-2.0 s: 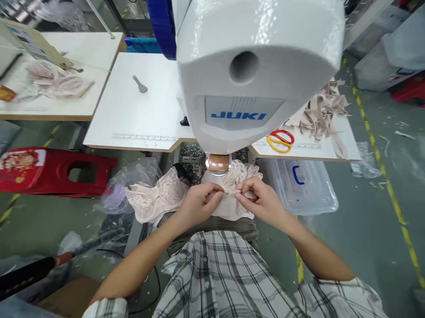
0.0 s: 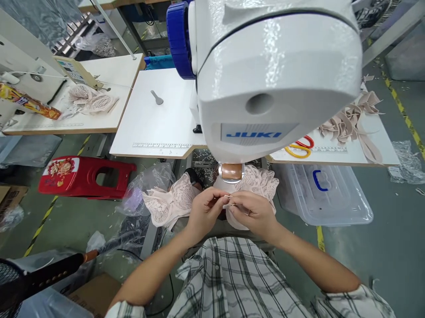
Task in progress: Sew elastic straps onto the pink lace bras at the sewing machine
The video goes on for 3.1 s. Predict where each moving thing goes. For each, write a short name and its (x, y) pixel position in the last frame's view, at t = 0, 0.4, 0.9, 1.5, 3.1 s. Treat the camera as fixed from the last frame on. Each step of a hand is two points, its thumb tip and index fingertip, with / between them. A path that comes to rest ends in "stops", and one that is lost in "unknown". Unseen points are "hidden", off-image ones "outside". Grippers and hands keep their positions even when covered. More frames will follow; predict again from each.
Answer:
pink lace bra with strap: (236, 205) (241, 204) (243, 205) (243, 202) (237, 193)
left hand: (226, 196)/(228, 199) (228, 194)/(231, 198) (235, 196)/(237, 198) (234, 194)/(237, 195) (213, 180)/(230, 174)
right hand: (231, 204)/(225, 208) (236, 198)/(231, 202) (242, 191)/(242, 200) (241, 197)/(242, 206) (243, 175)/(235, 172)

